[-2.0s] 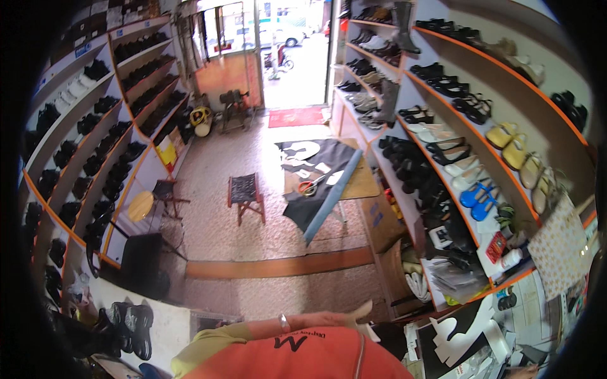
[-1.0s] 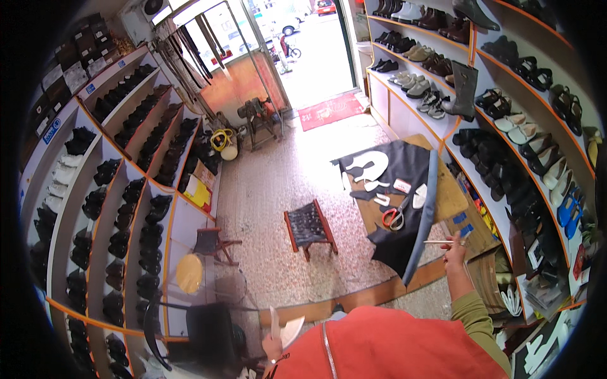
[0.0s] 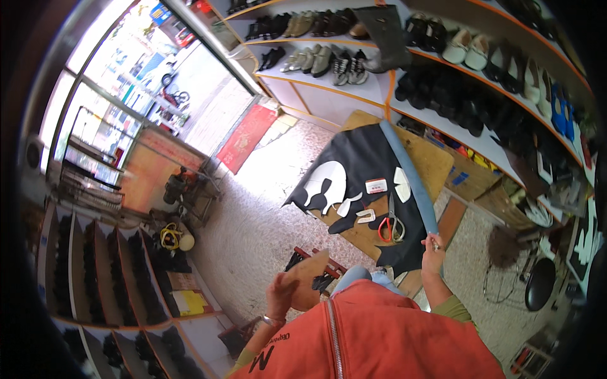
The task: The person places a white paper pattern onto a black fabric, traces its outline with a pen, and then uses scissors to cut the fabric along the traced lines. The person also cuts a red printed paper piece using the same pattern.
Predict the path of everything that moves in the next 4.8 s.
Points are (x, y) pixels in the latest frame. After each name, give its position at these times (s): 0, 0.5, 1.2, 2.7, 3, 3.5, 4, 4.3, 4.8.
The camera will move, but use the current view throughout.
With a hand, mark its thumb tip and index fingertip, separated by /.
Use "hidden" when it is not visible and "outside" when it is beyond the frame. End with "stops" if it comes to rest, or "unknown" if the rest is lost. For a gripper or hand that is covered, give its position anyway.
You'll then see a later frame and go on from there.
cream half-round toe pattern: (305, 278) (301, 215) (334, 191) (334, 191) (333, 191) (330, 170) stops
white pen: (435, 244) (446, 253) (383, 226) (380, 217) (367, 212) (348, 184) stops
red folding stool with black woven seat: (321, 270) (316, 273) (310, 277) hidden hidden hidden hidden hidden hidden
left hand: (297, 283)/(290, 277) (287, 211)/(289, 206) (307, 245)/(313, 243) (303, 222)/(309, 220) (318, 200)/(321, 193) (314, 173)/(318, 169) stops
right hand: (429, 237)/(429, 236) (427, 254)/(436, 250) (365, 236)/(372, 226) (373, 224)/(375, 216) (359, 217)/(362, 211) (342, 190)/(344, 181) stops

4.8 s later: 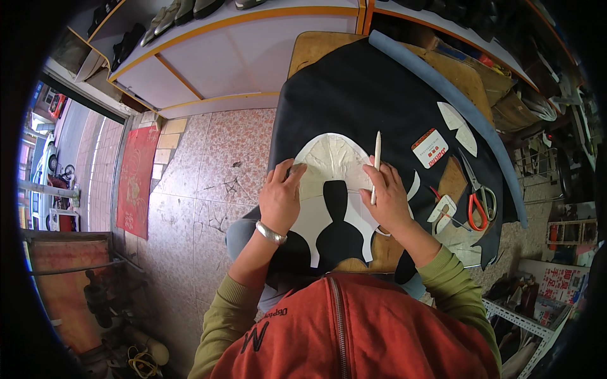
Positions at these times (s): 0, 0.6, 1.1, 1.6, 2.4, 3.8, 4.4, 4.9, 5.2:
white pen: (376, 168) (376, 168) (381, 168) (373, 189) (359, 183) (363, 181) (364, 182) (365, 159) (367, 161)
left hand: (295, 183)/(304, 166) (339, 213)/(345, 183) (350, 219)/(352, 186) (349, 218)/(351, 186) (306, 193)/(314, 173) (294, 193)/(313, 177) (341, 223)/(349, 188) (345, 226)/(348, 187) (346, 226)/(348, 188)
right hand: (363, 191)/(367, 166) (364, 191)/(367, 165) (368, 173)/(368, 156) (353, 170)/(349, 160) (354, 177)/(345, 163) (355, 182)/(344, 164) (354, 178)/(347, 161) (340, 168)/(345, 170) (341, 169)/(346, 170)

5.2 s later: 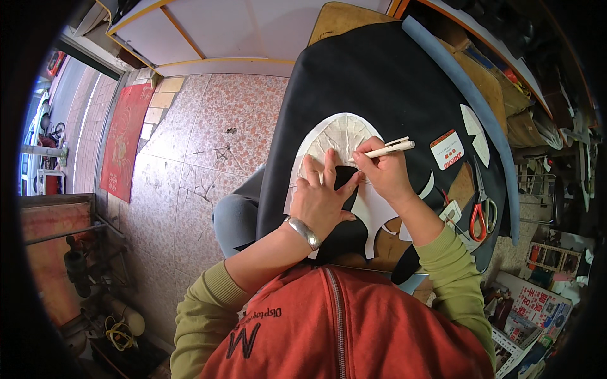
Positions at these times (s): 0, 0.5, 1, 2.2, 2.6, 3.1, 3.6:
white pen: (384, 151) (381, 151) (365, 157) (380, 152) (366, 155) hidden hidden
left hand: (348, 216)/(356, 175) (347, 216)/(356, 176) (348, 217)/(352, 180) (350, 216)/(359, 175) (347, 217)/(351, 178) (332, 211)/(329, 171) (331, 204)/(336, 162)
right hand: (354, 155)/(359, 157) (353, 156)/(358, 158) (346, 157)/(352, 158) (351, 155)/(356, 160) (343, 157)/(348, 161) (325, 150)/(329, 150) (363, 172)/(360, 156)

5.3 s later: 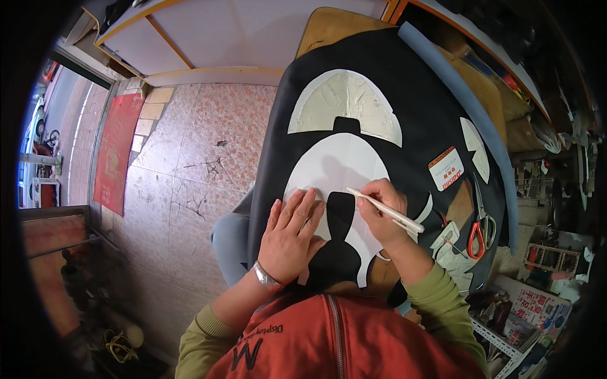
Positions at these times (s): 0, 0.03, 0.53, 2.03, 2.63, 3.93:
white pen: (385, 209) (384, 208) (377, 208) hidden hidden (464, 232)
left hand: (320, 241)/(321, 204) (320, 241)/(322, 204) (318, 242)/(321, 206) (298, 218)/(301, 193) (293, 217)/(294, 195) (291, 220)/(292, 193)
right hand: (357, 196)/(362, 192) (356, 197)/(363, 193) (352, 198)/(361, 195) outside outside (447, 224)/(452, 215)

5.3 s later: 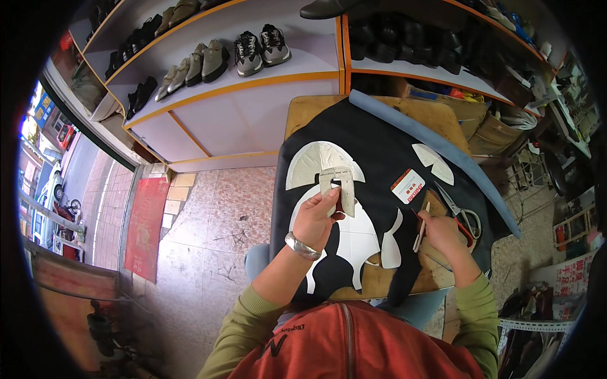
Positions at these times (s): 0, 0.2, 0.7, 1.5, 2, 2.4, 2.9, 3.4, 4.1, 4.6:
small U-shaped paper pattern: (338, 187) (349, 197) (359, 215) (357, 221) (354, 228) (352, 222) (349, 238) (334, 265) (330, 233) (328, 228)
left hand: (330, 190)/(342, 189) (342, 200)/(355, 201) (340, 201)/(358, 204) (349, 216)/(347, 222) (343, 211)/(346, 212) (334, 207)/(346, 211) (345, 222)/(345, 230) (330, 259)/(330, 259) (322, 235)/(316, 229) (322, 259)/(327, 244)
right hand: (427, 224)/(422, 216) (402, 212)/(399, 204) (372, 207)/(372, 211) (358, 225)/(363, 232) (365, 220)/(350, 231) (351, 238)/(355, 243) (345, 258)/(356, 228) (339, 276)/(339, 262) (339, 232)/(345, 227) (344, 253)/(339, 236)

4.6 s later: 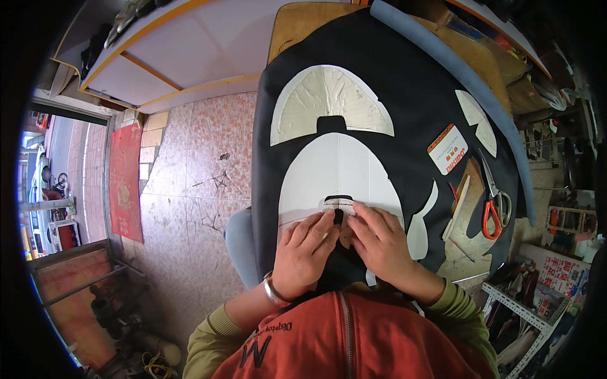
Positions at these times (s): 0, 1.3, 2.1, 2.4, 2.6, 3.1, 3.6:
left hand: (326, 244)/(334, 224) (329, 248)/(336, 226) (325, 242)/(333, 223) (326, 241)/(331, 220) (318, 234)/(327, 215) (318, 230)/(325, 210) (322, 235)/(326, 214)
right hand: (356, 236)/(352, 215) (350, 250)/(352, 211) (349, 248)/(353, 211) (350, 246)/(353, 209) (358, 237)/(354, 207) (359, 230)/(354, 204) (357, 232)/(354, 206)

